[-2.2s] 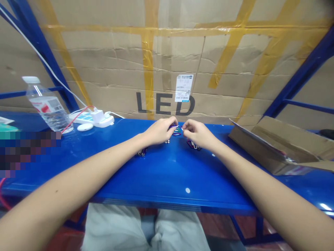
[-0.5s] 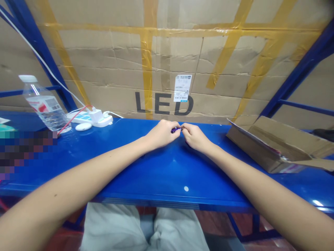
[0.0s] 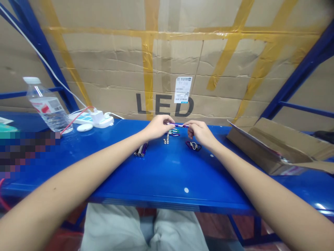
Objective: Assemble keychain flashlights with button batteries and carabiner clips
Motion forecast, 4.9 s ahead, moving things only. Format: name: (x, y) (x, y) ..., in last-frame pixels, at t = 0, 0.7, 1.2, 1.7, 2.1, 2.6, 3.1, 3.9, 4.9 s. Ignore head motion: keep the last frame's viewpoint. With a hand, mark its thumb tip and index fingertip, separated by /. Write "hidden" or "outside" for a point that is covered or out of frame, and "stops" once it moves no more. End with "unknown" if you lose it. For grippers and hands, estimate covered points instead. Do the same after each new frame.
purple keychain flashlight with clip: (175, 125) (177, 129) (175, 131) (175, 131) (175, 131) (175, 131) (175, 131) (177, 129) (171, 120)
left hand: (175, 126)/(176, 125) (175, 109)/(181, 115) (169, 107)/(179, 114) (163, 103)/(179, 115) (161, 103)/(179, 114) (160, 102)/(179, 114) (160, 102)/(179, 114) (160, 103)/(178, 115) (168, 119)/(168, 120)
right hand: (187, 125)/(183, 128) (178, 130)/(184, 136) (177, 132)/(175, 136) (176, 131)/(175, 136) (177, 133)/(176, 136) (178, 132)/(179, 137) (177, 133)/(181, 138) (179, 130)/(179, 135) (176, 123)/(174, 118)

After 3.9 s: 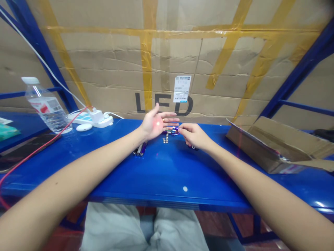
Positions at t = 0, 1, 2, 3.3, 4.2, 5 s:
purple keychain flashlight with clip: (176, 128) (170, 119) (166, 125) stops
left hand: (159, 102)/(177, 114) (167, 118)/(167, 119) (163, 124)/(164, 127) (146, 142)/(147, 142) (149, 144)/(139, 142) (151, 146)/(149, 146)
right hand: (178, 129)/(179, 134) (175, 123)/(173, 117) (174, 125)/(167, 124) (152, 152)/(143, 151) (183, 162)/(185, 160) (183, 162)/(184, 160)

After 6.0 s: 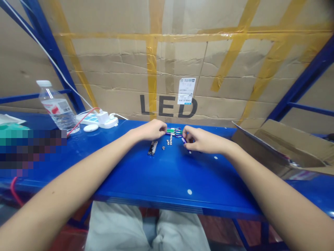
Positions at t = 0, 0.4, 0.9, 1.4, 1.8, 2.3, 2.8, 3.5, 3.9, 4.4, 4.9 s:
purple flashlight body: (184, 141) (185, 136) (184, 138) (178, 142) (178, 142) (179, 142) (182, 137) (183, 134) (182, 133) (181, 132) (179, 141)
stack of button batteries: (171, 137) (171, 138) hidden hidden hidden hidden (179, 134) hidden hidden hidden hidden
left hand: (163, 132)/(166, 135) (160, 136)/(172, 139) (157, 135)/(166, 139) (163, 137)/(164, 139) (160, 138)/(161, 139) (165, 136)/(166, 139) (183, 135)/(183, 137) (180, 133)/(184, 134) (181, 133)/(180, 134) (176, 132)/(179, 131) (161, 134)/(163, 135)
right hand: (187, 147)/(185, 141) (188, 141)/(186, 135) (186, 143)/(185, 137) (180, 146)/(179, 147) (179, 146)/(179, 146) (181, 146)/(178, 145) (183, 139)/(180, 138) (183, 135)/(181, 133) (183, 136)/(182, 136) (181, 135)/(181, 133) (178, 142)/(180, 140)

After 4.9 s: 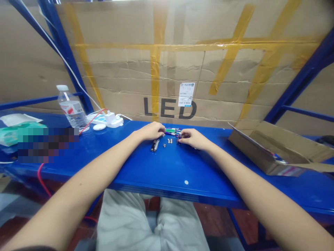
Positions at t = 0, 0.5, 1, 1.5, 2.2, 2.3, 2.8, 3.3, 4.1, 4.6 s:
left hand: (163, 133)/(165, 134) (163, 136)/(164, 137) (162, 136)/(162, 137) (159, 136)/(160, 137) (159, 135)/(158, 137) (159, 134)/(158, 137) (159, 133)/(160, 136) (171, 131)/(174, 131) (169, 129)/(174, 131) (162, 135)/(164, 137)

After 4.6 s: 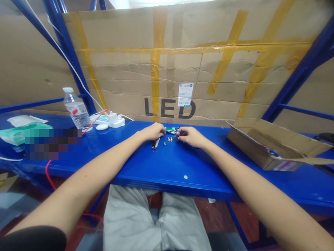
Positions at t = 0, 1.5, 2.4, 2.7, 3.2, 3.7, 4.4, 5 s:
purple flashlight body: (178, 133) (176, 130) (174, 126) (173, 128) (175, 129) (177, 128) stops
small metal flashlight end cap: (164, 144) (164, 144) (178, 125) (177, 127) (179, 129) (180, 128) stops
left hand: (162, 134)/(164, 137) (176, 127)/(175, 127) (176, 128)/(176, 127) (178, 130)/(175, 129) (178, 129)/(178, 132) (177, 128)/(179, 129) (179, 129)/(179, 132) (178, 130)/(179, 133)
right hand: (179, 138)/(178, 137) (174, 136)/(175, 130) (181, 123)/(180, 125) (178, 127)/(178, 128) (180, 129)/(184, 136) (180, 128)/(184, 134) (182, 128)/(185, 134) (182, 129)/(186, 131)

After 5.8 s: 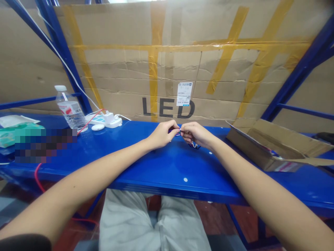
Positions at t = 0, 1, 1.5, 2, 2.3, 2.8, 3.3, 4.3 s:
purple flashlight body: (175, 130) (173, 125) (172, 124) (171, 129) (172, 129) (175, 128) (175, 130) (170, 124)
small carabiner clip: hidden hidden (181, 138) (180, 134) (179, 133) (179, 132) (180, 131) (181, 129)
left hand: (179, 130)/(178, 132) (172, 126)/(175, 125) (171, 125)/(174, 124) (176, 130)/(176, 130) (175, 131)/(178, 130) (174, 130)/(180, 131) (177, 130)/(177, 132) (170, 126)/(172, 122)
right hand: (181, 130)/(184, 133) (187, 144)/(187, 144) (182, 135)/(180, 136) (176, 133)/(176, 131) (176, 132)/(177, 132) (180, 130)/(180, 134) (181, 129)/(178, 133) (182, 128)/(180, 128)

